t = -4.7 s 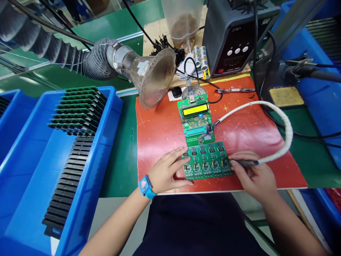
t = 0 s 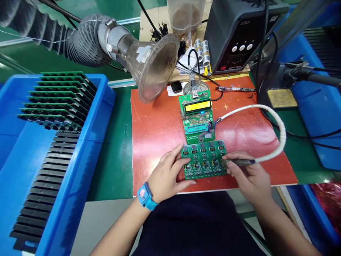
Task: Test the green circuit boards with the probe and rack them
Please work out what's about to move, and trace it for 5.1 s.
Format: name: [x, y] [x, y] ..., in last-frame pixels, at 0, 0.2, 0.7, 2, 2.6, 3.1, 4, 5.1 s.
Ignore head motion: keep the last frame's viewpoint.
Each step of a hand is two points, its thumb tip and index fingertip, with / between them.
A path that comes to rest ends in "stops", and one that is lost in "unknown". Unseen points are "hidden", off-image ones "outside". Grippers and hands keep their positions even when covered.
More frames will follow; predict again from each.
test probe with white-wrapped cable: [243, 162] [240, 162] [237, 162] [237, 162] [237, 162] [236, 161] [238, 163] [226, 163]
left hand: [195, 183]/[189, 160] [195, 182]/[189, 159] [196, 185]/[189, 160] [196, 183]/[185, 168] [188, 172]/[184, 170] stops
right hand: [231, 161]/[228, 159] [226, 161]/[224, 157] [223, 159]/[221, 157] [224, 160]/[221, 159] [225, 160]/[222, 159] [224, 160]/[222, 159] [224, 162]/[221, 158] [215, 162]/[212, 161]

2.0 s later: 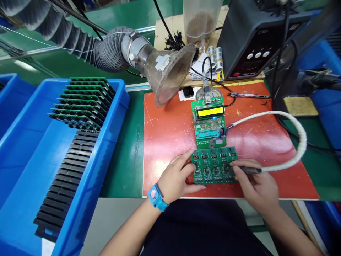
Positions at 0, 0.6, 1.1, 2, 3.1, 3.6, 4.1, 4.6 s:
test probe with white-wrapped cable: [250, 170] [250, 170] [249, 169] [252, 171] [239, 171] stops
left hand: [206, 189]/[195, 173] [198, 177]/[194, 174] [198, 177]/[195, 173] [197, 176]/[194, 173] [198, 176]/[194, 173] [204, 197]/[195, 169] [198, 177]/[195, 174] [197, 177]/[195, 173]
right hand: [236, 168]/[233, 166] [237, 167]/[234, 166] [236, 167]/[233, 166] [236, 169]/[233, 165] [226, 168]/[223, 167] stops

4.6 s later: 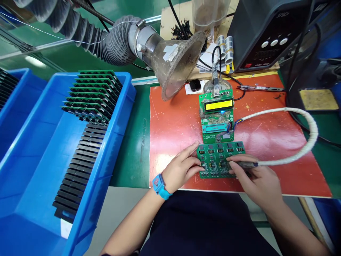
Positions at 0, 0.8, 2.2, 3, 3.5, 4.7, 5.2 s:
test probe with white-wrapped cable: [246, 164] [245, 165] [233, 165] stops
left hand: [203, 170]/[201, 166] [212, 190]/[200, 164] [212, 183]/[202, 163] [211, 183]/[202, 163] [211, 184]/[202, 158] [211, 185]/[205, 151] [210, 185]/[205, 150]
right hand: [233, 162]/[230, 162] [234, 163]/[230, 162] [221, 164]/[219, 162] [223, 162]/[219, 163] [222, 162]/[219, 164] [223, 163]/[220, 169] [223, 162]/[220, 168]

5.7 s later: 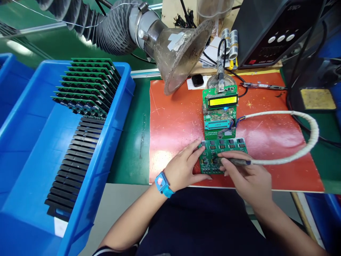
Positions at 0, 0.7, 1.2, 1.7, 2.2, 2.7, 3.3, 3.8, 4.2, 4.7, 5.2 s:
test probe with white-wrapped cable: [238, 161] [225, 162] [224, 162] [224, 162] [223, 162] [224, 162] [223, 162] [224, 162] [227, 163] [276, 159] [268, 159]
green circuit board panel: [224, 156] [223, 156] [224, 156] [224, 156] [224, 156] [227, 156] [227, 157] [227, 156] [225, 157] [211, 162] [211, 160]
left hand: [212, 180]/[208, 146] [211, 179]/[207, 146] [211, 179]/[206, 147] [210, 179]/[207, 146] [211, 179]/[208, 147] [213, 177]/[212, 144] [214, 175]/[212, 143] [215, 174]/[212, 143] [216, 178]/[214, 143] [199, 182]/[199, 149] [201, 183]/[200, 151]
right hand: [226, 159]/[221, 159] [215, 160]/[211, 159] [214, 159]/[211, 159] [214, 159]/[210, 159] [214, 159]/[211, 160] [215, 159]/[212, 159] [215, 160]/[212, 159] [214, 160]/[212, 159] [216, 162]/[213, 160] [261, 154]/[257, 151] [254, 157]/[250, 155]

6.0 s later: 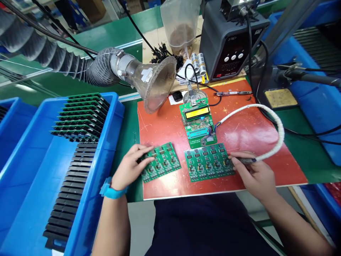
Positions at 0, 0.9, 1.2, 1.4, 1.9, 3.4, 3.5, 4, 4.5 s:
test probe with white-wrapped cable: [246, 161] [246, 160] [246, 160] [246, 161] [245, 161] [240, 162] [240, 163] [237, 163] [237, 164]
green circuit board panel: [159, 162] [149, 149] stops
left hand: [154, 156]/[155, 146] [192, 173]/[193, 169] [195, 175]/[194, 166] [200, 173]/[201, 167] [200, 170]/[200, 166] [207, 168]/[206, 165] [207, 167]/[206, 165] [206, 167]/[207, 164] [204, 179]/[202, 162]
right hand: [235, 159]/[231, 156] [234, 160]/[230, 157] [234, 160]/[230, 157] [234, 159]/[230, 156] [233, 159]/[230, 156] [227, 161]/[225, 160] [227, 162]/[224, 161] stops

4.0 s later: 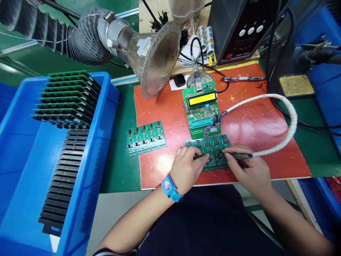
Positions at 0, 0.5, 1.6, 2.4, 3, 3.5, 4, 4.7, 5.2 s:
left hand: [207, 158]/[208, 156] [204, 171]/[204, 153] [207, 167]/[204, 151] [218, 164]/[217, 153] [192, 167]/[189, 157] [188, 166]/[199, 156] [189, 166]/[189, 157] [190, 166]/[189, 158] [190, 163]/[191, 160]

